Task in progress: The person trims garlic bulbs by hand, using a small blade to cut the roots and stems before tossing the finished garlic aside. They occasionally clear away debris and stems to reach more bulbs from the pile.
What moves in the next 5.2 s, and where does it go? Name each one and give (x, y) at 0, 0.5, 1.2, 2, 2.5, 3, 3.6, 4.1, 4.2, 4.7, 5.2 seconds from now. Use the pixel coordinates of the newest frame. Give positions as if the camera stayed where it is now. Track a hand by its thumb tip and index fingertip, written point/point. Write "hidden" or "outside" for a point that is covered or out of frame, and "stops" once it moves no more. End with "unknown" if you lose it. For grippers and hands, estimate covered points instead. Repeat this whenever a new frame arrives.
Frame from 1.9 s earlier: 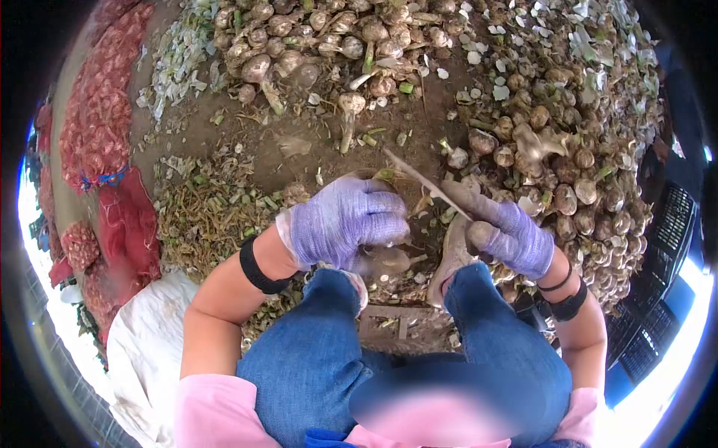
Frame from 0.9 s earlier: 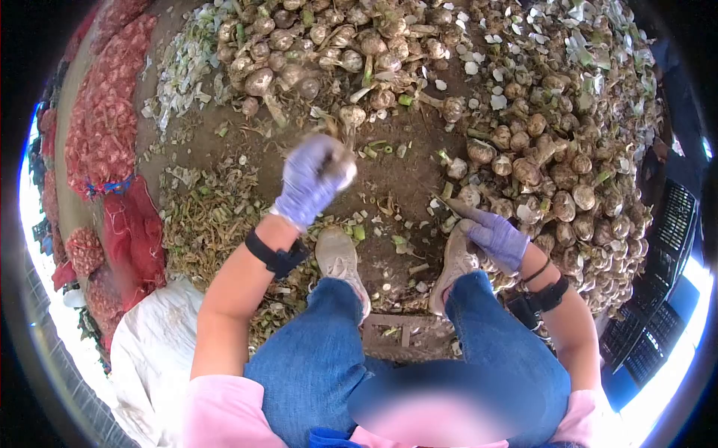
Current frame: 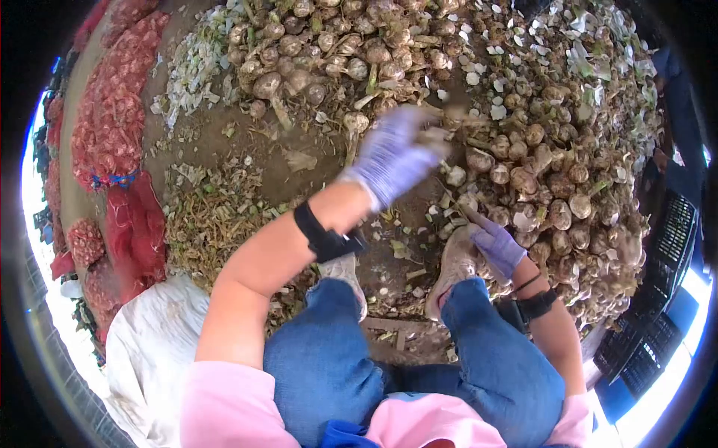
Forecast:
wide-bladed knife: (458, 206) (434, 183) (371, 220) (444, 187) (457, 194) (446, 200) (447, 192) stops
garlic bulb: (356, 122) (377, 143) (399, 179) (383, 232) (338, 207) (316, 194) (506, 157) hidden hidden hidden hidden
left hand: (445, 158)/(449, 133) (386, 171)/(381, 119) (422, 246)/(407, 159) (407, 257)/(389, 238) (272, 147)/(267, 137) (329, 212)/(319, 179) (503, 199)/(510, 147) (372, 69)/(372, 49) (366, 89)/(370, 67) (333, 106)/(332, 80) (353, 112)/(344, 82)
right hand: (472, 228)/(462, 210) (460, 231)/(458, 186) (422, 255)/(398, 209) (478, 231)/(462, 193) (474, 228)/(467, 210) (462, 227)/(456, 205) (456, 226)/(453, 210) (468, 222)/(462, 198) (467, 222)/(462, 198) (463, 222)/(459, 197) (460, 221)/(457, 201)

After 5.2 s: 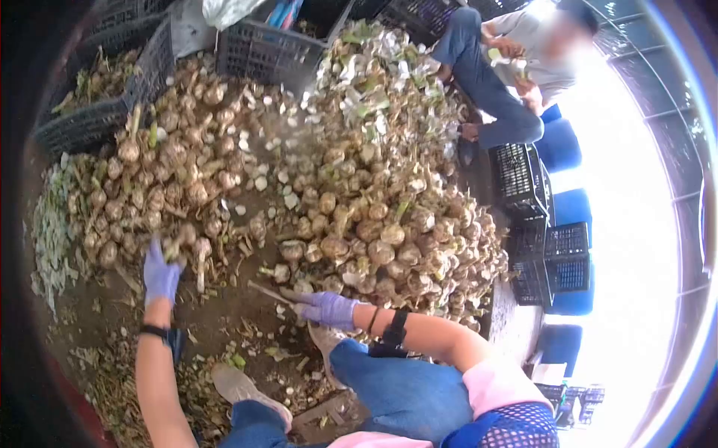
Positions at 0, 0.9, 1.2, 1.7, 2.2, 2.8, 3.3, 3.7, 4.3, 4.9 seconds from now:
wide-bladed knife: (273, 295) (253, 297) (256, 288) (229, 335) (218, 355) (267, 281) (249, 304) (241, 307) (252, 316) (261, 321)
garlic bulb: (171, 249) (184, 321) (188, 307) (201, 309) (219, 318) (225, 324) (216, 322) (209, 320) (202, 317) hidden
left hand: (179, 261)/(163, 236) (178, 309)/(176, 299) (201, 320)/(184, 286) (218, 329)/(205, 288) (239, 331)/(224, 304) (242, 336)/(228, 308) (234, 330)/(232, 327) (237, 328)/(233, 326) (212, 317)/(208, 309) (174, 279)/(165, 254)
right hand: (295, 312)/(287, 296) (278, 317)/(268, 294) (284, 313)/(272, 282) (276, 345)/(238, 323) (264, 357)/(224, 342) (294, 304)/(281, 276) (267, 316)/(258, 302) (261, 317)/(252, 308) (274, 325)/(264, 312) (286, 331)/(270, 311)

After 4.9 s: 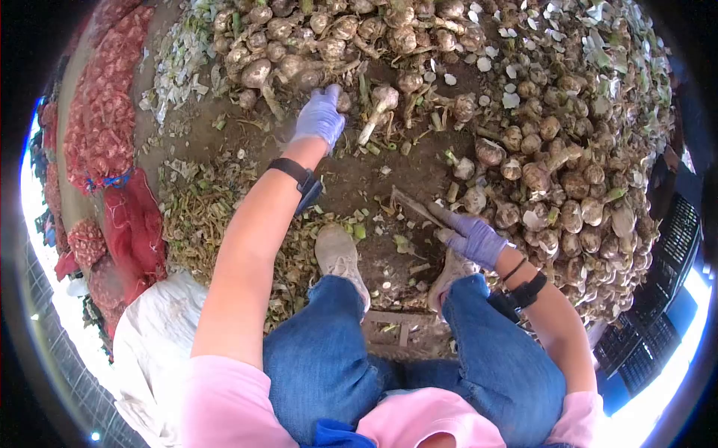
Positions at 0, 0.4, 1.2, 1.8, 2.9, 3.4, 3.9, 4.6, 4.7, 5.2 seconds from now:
wide-bladed knife: (417, 208) (393, 201) (462, 169) (427, 204) (421, 194) (359, 222) (455, 164) (470, 211) (449, 191) (416, 187)
small garlic bulb: (340, 102) (370, 155) (385, 217) (374, 226) hidden hidden hidden hidden hidden hidden
garlic bulb with pale stem: (385, 99) (385, 99) (385, 99) (385, 99) (373, 147) (399, 178) (394, 220) (335, 145) hidden hidden
left hand: (334, 118)/(334, 88) (372, 164)/(384, 140) (401, 250)/(400, 207) (404, 229)/(387, 217) (392, 178)/(388, 121) (425, 226)/(411, 149) (416, 257)/(411, 207) (351, 153)/(355, 133) (363, 138)/(374, 111) (394, 181)/(386, 129)
right hand: (440, 236)/(433, 204) (439, 247)/(426, 197) (478, 210)/(476, 172) (457, 240)/(446, 207) (460, 245)/(455, 190) (424, 255)/(394, 214) (482, 223)/(481, 177) (478, 229)/(472, 205) (472, 224)/(466, 200) (455, 232)/(448, 185)

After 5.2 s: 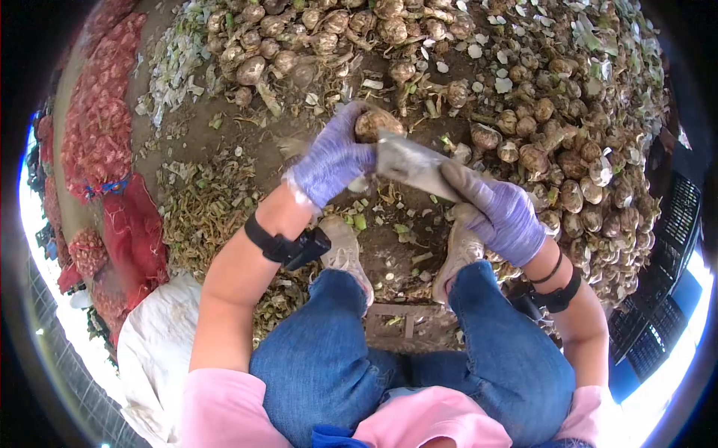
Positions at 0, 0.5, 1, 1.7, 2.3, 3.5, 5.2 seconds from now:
wide-bladed knife: (413, 166) (360, 192) (402, 207) (415, 164) hidden (380, 196) hidden
garlic bulb: (377, 125) (397, 150) (407, 178) (386, 214) hidden hidden hidden
garlic bulb: (402, 72) (402, 72) (402, 72) (402, 72) (402, 72) (396, 153) (607, 125)
left hand: (391, 162)/(381, 113) (419, 209)/(420, 141) (410, 215)/(414, 169) (396, 228)/(399, 201) (492, 147)/(481, 83) (418, 190)/(415, 139) (599, 185)/(627, 125)
right hand: (455, 210)/(445, 162) (425, 223)/(396, 176) (445, 236)/(427, 194) (459, 214)/(441, 165) (460, 224)/(453, 208) (435, 224)/(416, 173) (471, 201)/(462, 183)

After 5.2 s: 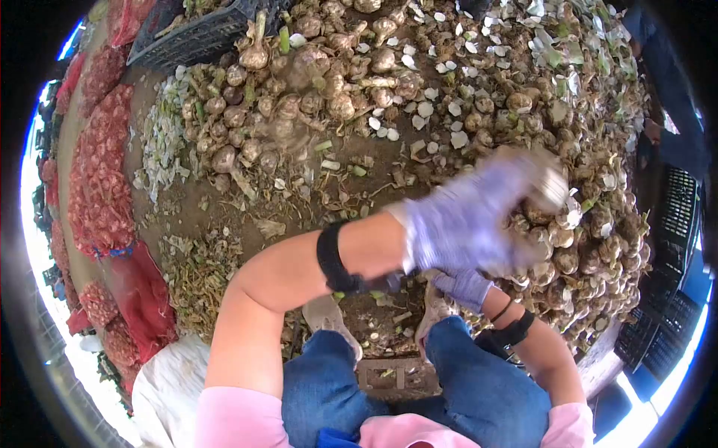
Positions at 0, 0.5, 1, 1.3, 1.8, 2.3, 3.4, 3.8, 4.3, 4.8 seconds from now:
wide-bladed knife: hidden (408, 237) (397, 243) (392, 244) (321, 278) (302, 301) (409, 218) (333, 272) (395, 251) (347, 265)
large garlic bulb: hidden hidden (296, 190) (285, 213) (289, 251) (307, 264) (316, 288) (328, 298) hidden hidden
garlic bulb: hidden hidden hidden hidden (269, 216) (269, 216) (269, 216) (269, 216) (272, 212) (297, 238)
left hand: (535, 259)/(569, 183) (385, 128)/(399, 95) (292, 208)/(285, 173) (288, 229)/(274, 196) (305, 286)/(298, 224) (322, 293)/(302, 233) (344, 324)/(316, 264) (332, 326)/(327, 311) (278, 219)/(257, 202) (314, 259)/(302, 210)
right hand: (431, 268)/(425, 249) (429, 267)/(423, 247) (419, 271)/(414, 247) (412, 276)/(410, 251) (365, 316)/(345, 273) (356, 325)/(320, 291) (429, 262)/(430, 221) (373, 314)/(362, 264) (418, 282)/(416, 256) (387, 301)/(373, 259)

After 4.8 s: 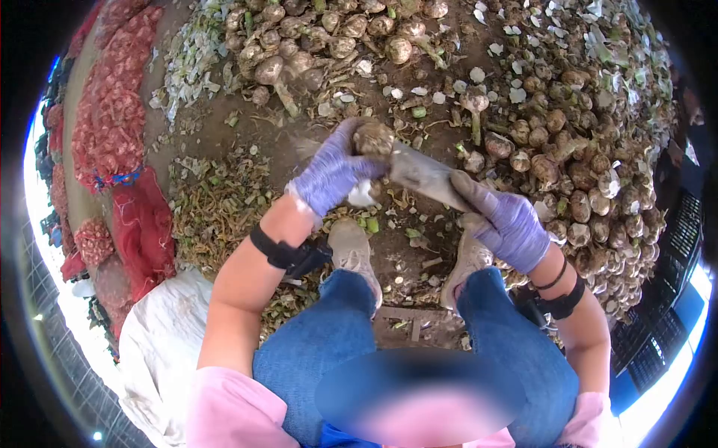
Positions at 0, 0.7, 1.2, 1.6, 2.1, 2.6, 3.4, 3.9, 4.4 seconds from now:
wide-bladed knife: (426, 177) (424, 201) (443, 173) (481, 202) (463, 196) (491, 167) (406, 210) (448, 166) hidden
garlic bulb: (374, 140) (402, 187) (389, 219) (342, 176) hidden hidden hidden hidden hidden
garlic bulb with long stem: (473, 100) (473, 100) (473, 100) (473, 100) (457, 104) (433, 111) (415, 180) (394, 219) (554, 227)
left hand: (392, 164)/(375, 117) (408, 235)/(417, 177) (402, 223)/(407, 210) (381, 176)/(364, 154) (500, 120)/(478, 76) (450, 146)/(429, 88) (426, 243)/(417, 158) (416, 248)/(409, 222) (495, 245)/(519, 157)
right hand: (464, 222)/(457, 173) (458, 230)/(451, 191) (481, 222)/(462, 179) (486, 218)/(478, 202) (485, 225)/(476, 207) (508, 211)/(510, 173) (460, 212)/(448, 170) (491, 217)/(473, 176) (463, 238)/(455, 211)

